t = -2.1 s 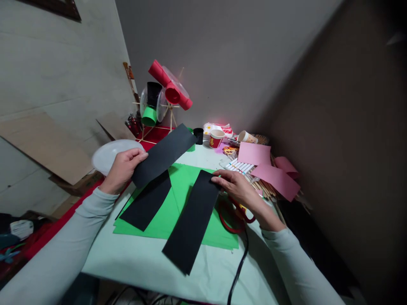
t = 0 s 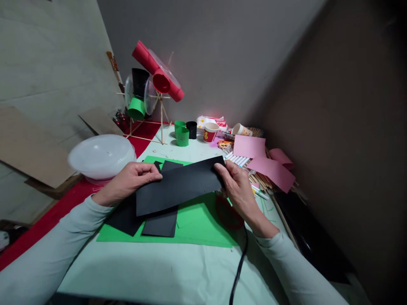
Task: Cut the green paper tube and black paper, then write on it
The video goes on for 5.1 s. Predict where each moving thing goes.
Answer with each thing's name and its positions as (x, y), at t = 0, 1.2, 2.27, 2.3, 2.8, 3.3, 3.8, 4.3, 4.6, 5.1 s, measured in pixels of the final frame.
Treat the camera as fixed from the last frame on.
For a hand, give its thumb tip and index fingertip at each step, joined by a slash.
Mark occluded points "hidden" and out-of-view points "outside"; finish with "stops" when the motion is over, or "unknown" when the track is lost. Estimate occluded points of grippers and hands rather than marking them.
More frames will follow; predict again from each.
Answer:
black paper strip: (181, 185) (165, 169) (182, 183) (182, 183) (183, 195) (190, 186) (191, 177) (205, 162) (220, 141) (213, 140)
left hand: (164, 175)/(157, 182) (172, 169)/(168, 179) (180, 195)/(195, 194) (186, 200)/(195, 195) (191, 209)/(190, 227) (189, 197)/(186, 188) (180, 178)/(178, 172) (203, 159)/(196, 158) (219, 131)/(202, 134) (197, 118)/(189, 135)
right hand: (214, 165)/(226, 179) (184, 199)/(189, 166) (191, 184)/(199, 192) (191, 185)/(198, 192) (189, 187)/(190, 190) (196, 181)/(194, 178) (206, 174)/(206, 175) (219, 161)/(219, 159) (237, 129)/(231, 131) (232, 133)/(226, 133)

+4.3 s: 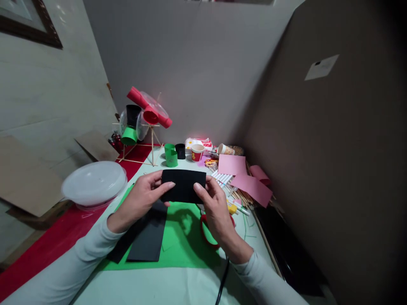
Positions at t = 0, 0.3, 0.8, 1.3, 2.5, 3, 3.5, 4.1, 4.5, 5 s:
black paper strip: (183, 186) (191, 169) (187, 168) (184, 173) (177, 173) (180, 170) (188, 196) (192, 186) (166, 183) (147, 183)
left hand: (180, 184)/(177, 182) (187, 163)/(177, 164) (173, 151)/(168, 164) (169, 151)/(165, 166) (170, 150)/(159, 164) (173, 155)/(167, 164) (188, 172)/(177, 181) (199, 186)/(198, 179) (174, 182)/(175, 175) (155, 179)/(147, 163)
right hand: (194, 184)/(196, 181) (203, 159)/(201, 160) (202, 161)/(199, 161) (197, 165)/(194, 166) (189, 167)/(188, 175) (192, 168)/(192, 175) (192, 169)/(191, 176) (200, 162)/(196, 168) (201, 194)/(203, 197) (213, 223)/(210, 217)

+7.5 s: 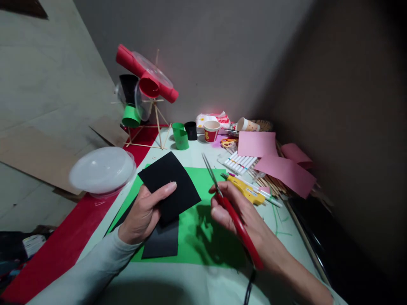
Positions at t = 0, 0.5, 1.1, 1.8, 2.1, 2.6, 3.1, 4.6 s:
black paper strip: (170, 186) (161, 183) (162, 181) (163, 181) (164, 181) (166, 182) (166, 183) (177, 195)
red-handled scissors: (228, 208) (214, 225) (212, 227) (212, 224) (213, 221) (213, 222) (213, 218) (214, 218)
left hand: (177, 180)/(174, 163) (171, 177)/(166, 163) (171, 177)/(173, 172) (173, 176)/(174, 171) (173, 177)/(174, 170) (174, 176)/(178, 169) (175, 177)/(180, 171) (186, 188)/(188, 184)
right hand: (206, 205)/(210, 195) (192, 233)/(198, 213) (192, 232)/(197, 215) (196, 221)/(197, 215) (195, 219)/(201, 221) (196, 218)/(202, 225) (195, 219)/(198, 217) (197, 214)/(204, 221)

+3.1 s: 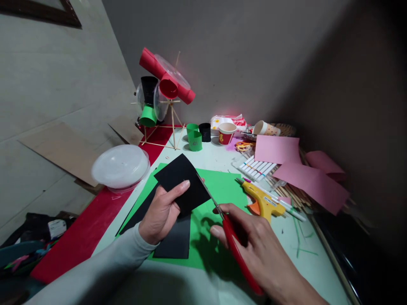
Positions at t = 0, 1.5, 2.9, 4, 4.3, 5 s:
black paper strip: (182, 184) (193, 198) (196, 205) (201, 216) (205, 229) (209, 190)
red-handled scissors: (226, 225) (228, 226) (229, 230) (247, 204) (247, 205) (265, 200)
left hand: (192, 179)/(196, 174) (202, 192)/(204, 187) (211, 204)/(209, 210) (215, 217)/(213, 205) (220, 232)/(221, 203) (198, 185)/(190, 182)
right hand: (210, 225)/(213, 223) (213, 219)/(219, 228) (220, 223)/(217, 225) (230, 193)/(230, 201) (225, 209)/(231, 196) (240, 197)/(246, 187)

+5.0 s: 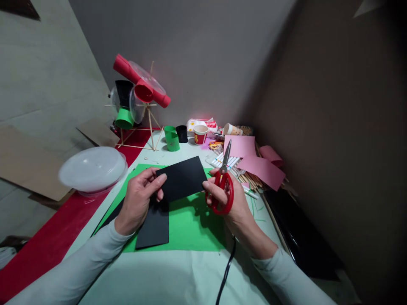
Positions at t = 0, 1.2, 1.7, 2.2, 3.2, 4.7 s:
black paper strip: (181, 179) (178, 199) (181, 196) (185, 186) (185, 186) (153, 168)
red-handled scissors: (223, 181) (223, 182) (220, 184) (225, 182) (223, 183) (197, 214)
left hand: (171, 175)/(165, 174) (181, 201)/(165, 207) (171, 175)/(166, 188) (167, 185)/(171, 156) (174, 191)/(176, 163) (151, 161)/(148, 155)
right hand: (204, 181)/(212, 174) (200, 183)/(210, 176) (197, 188)/(209, 179) (206, 180)/(214, 175) (203, 181)/(212, 175) (202, 211)/(200, 205)

